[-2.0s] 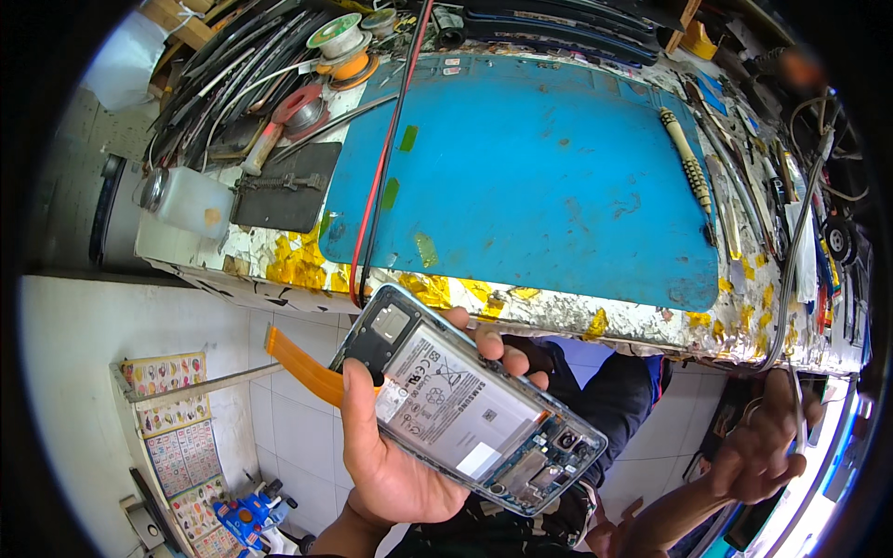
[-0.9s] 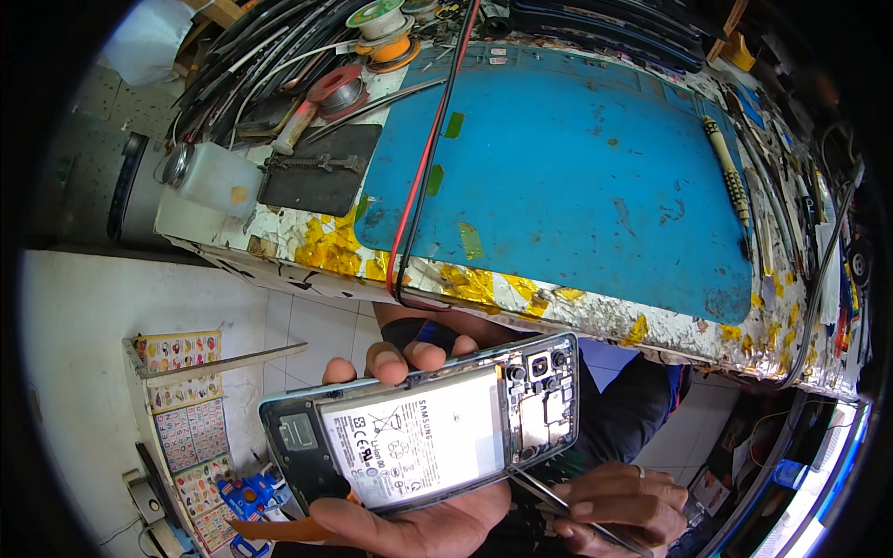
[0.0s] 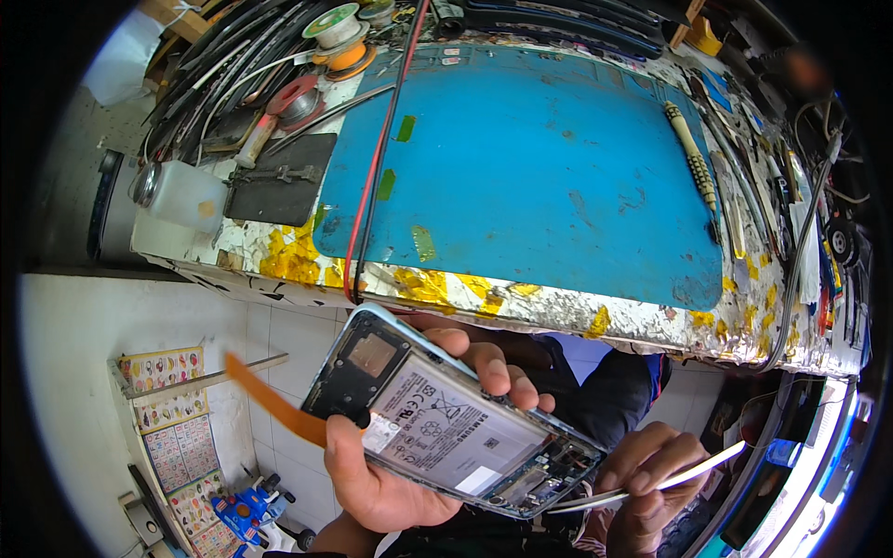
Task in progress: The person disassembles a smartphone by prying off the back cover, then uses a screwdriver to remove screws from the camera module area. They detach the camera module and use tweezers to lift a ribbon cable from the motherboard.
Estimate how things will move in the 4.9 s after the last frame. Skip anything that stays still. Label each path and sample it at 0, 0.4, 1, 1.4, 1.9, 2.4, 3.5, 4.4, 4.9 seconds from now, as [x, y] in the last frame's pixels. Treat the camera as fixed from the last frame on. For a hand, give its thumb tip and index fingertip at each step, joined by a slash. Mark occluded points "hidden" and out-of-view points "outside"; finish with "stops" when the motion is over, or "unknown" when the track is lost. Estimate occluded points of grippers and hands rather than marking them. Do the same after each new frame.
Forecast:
opened light-blue Samsung smartphone: [446, 421] [448, 446] [461, 445] [455, 441] [458, 443] [462, 438] [462, 450] [464, 448] [467, 442]
metal tweezers: [649, 485] [646, 476] [652, 462] [649, 468] [650, 466] [644, 462] [651, 480] [648, 461] [644, 459]
left hand: [292, 415]/[449, 323] [268, 465]/[446, 351] [332, 474]/[497, 380] [314, 448]/[456, 364] [315, 448]/[465, 371] [317, 433]/[482, 362] [341, 490]/[491, 398] [351, 490]/[494, 398] [352, 469]/[494, 392]
right hand: [639, 514]/[639, 477] [606, 500]/[642, 475] [612, 486]/[632, 458] [609, 492]/[630, 477] [617, 491]/[629, 471] [627, 479]/[623, 466] [616, 497]/[638, 482] [622, 475]/[619, 469] [631, 479]/[625, 473]

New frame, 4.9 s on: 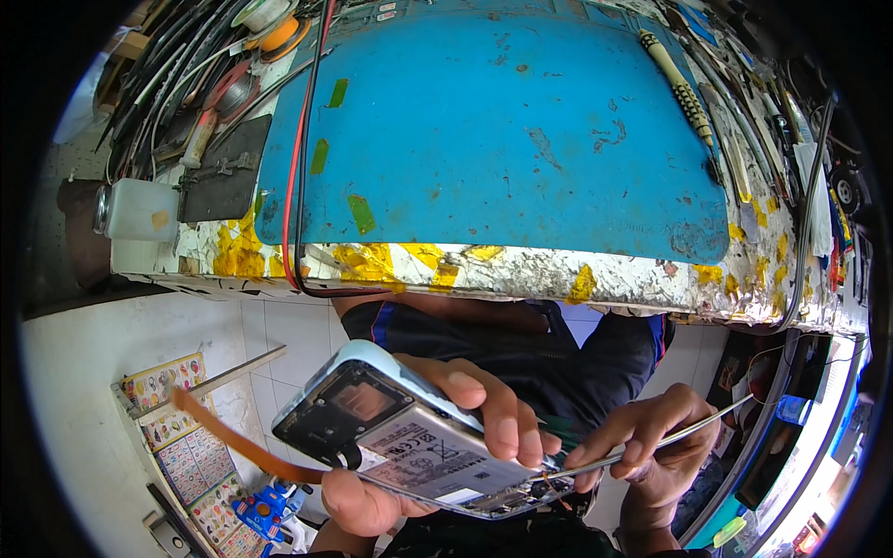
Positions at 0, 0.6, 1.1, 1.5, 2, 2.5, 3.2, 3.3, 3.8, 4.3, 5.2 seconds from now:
opened light-blue Samsung smartphone: [421, 446] [435, 450] [438, 451] [429, 456] [418, 462] [415, 463] [415, 455] [418, 451] [432, 442] [429, 450] [404, 435]
metal tweezers: [647, 445] [653, 464] [658, 472] [658, 491] [661, 477] [654, 433] [652, 454] [652, 454] [659, 455] [663, 464] [628, 402]
left hand: [300, 481]/[451, 384] [295, 451]/[447, 383] [298, 445]/[444, 393] [299, 483]/[430, 389] [294, 506]/[440, 423] [311, 530]/[453, 428] [297, 500]/[442, 411] [289, 493]/[451, 404] [273, 474]/[467, 385] [274, 467]/[464, 398] [255, 486]/[314, 334]
right hand: [632, 471]/[626, 461] [620, 486]/[633, 481] [607, 492]/[630, 486] [716, 516]/[623, 500] [691, 526]/[635, 476] [642, 456]/[628, 456] [607, 463]/[622, 479] [605, 464]/[625, 483] [598, 469]/[629, 474] [616, 478]/[619, 488] [511, 477]/[602, 400]

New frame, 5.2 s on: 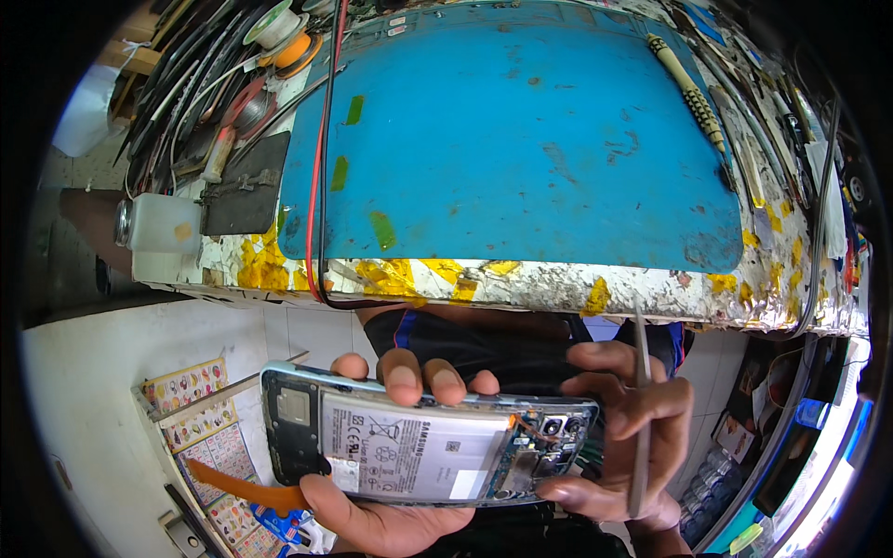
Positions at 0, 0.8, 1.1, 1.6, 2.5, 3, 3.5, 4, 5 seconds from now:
opened light-blue Samsung smartphone: [424, 442] [429, 425] [474, 403] [480, 389] [445, 395] [440, 399] [440, 392] [439, 428] [459, 400]
metal tweezers: [642, 412] [621, 412] [701, 410] [770, 379] [624, 486] [610, 488] [586, 506] [556, 489] [669, 484]
left hand: [279, 489]/[338, 347] [282, 455]/[334, 320] [298, 439]/[334, 285] [341, 428]/[312, 327] [325, 489]/[249, 414] [376, 489]/[297, 480] [319, 487]/[251, 418] [406, 540]/[289, 488] [334, 490]/[283, 403]
right hand: [527, 484]/[617, 409] [523, 496]/[605, 418] [581, 474]/[679, 400] [789, 480]/[769, 379] [558, 493]/[578, 464] [538, 478]/[574, 457] [525, 489]/[546, 473] [530, 502]/[535, 487] [595, 500]/[651, 475]

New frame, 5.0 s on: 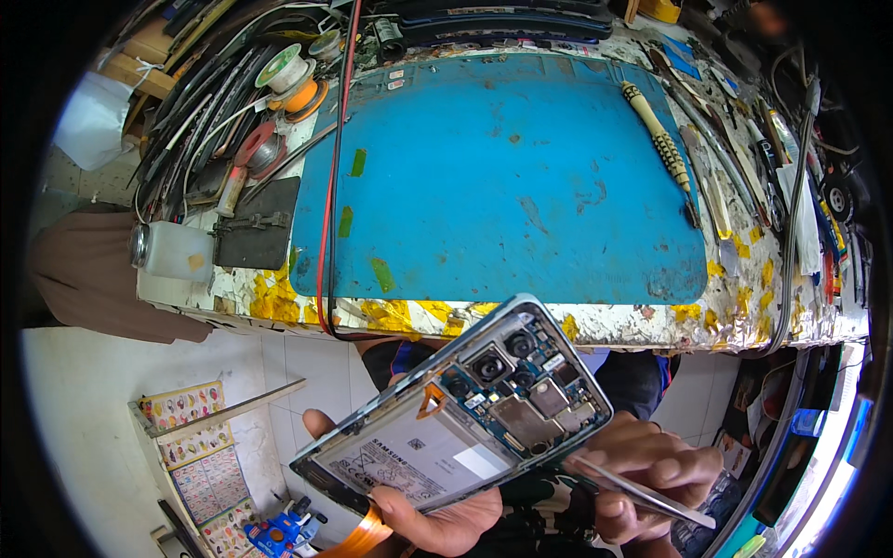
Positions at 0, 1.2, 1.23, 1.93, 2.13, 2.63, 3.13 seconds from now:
opened light-blue Samsung smartphone: [451, 421] [464, 463] [464, 463] [450, 445] [448, 443] [462, 436] [468, 442]
metal tweezers: [638, 490] [586, 522] [586, 522] [547, 506] [547, 508] [600, 521] [686, 469]
left hand: [338, 500]/[292, 422] outside/[284, 524] outside/[288, 525] [426, 538]/[374, 527] [394, 534]/[329, 509] [365, 526]/[310, 502] [448, 487]/[393, 497]
right hand: [571, 505]/[620, 482] [537, 518]/[553, 511] [539, 517]/[556, 509] [516, 505]/[505, 507] [520, 509]/[505, 509] [530, 522]/[556, 502] [601, 500]/[651, 463]

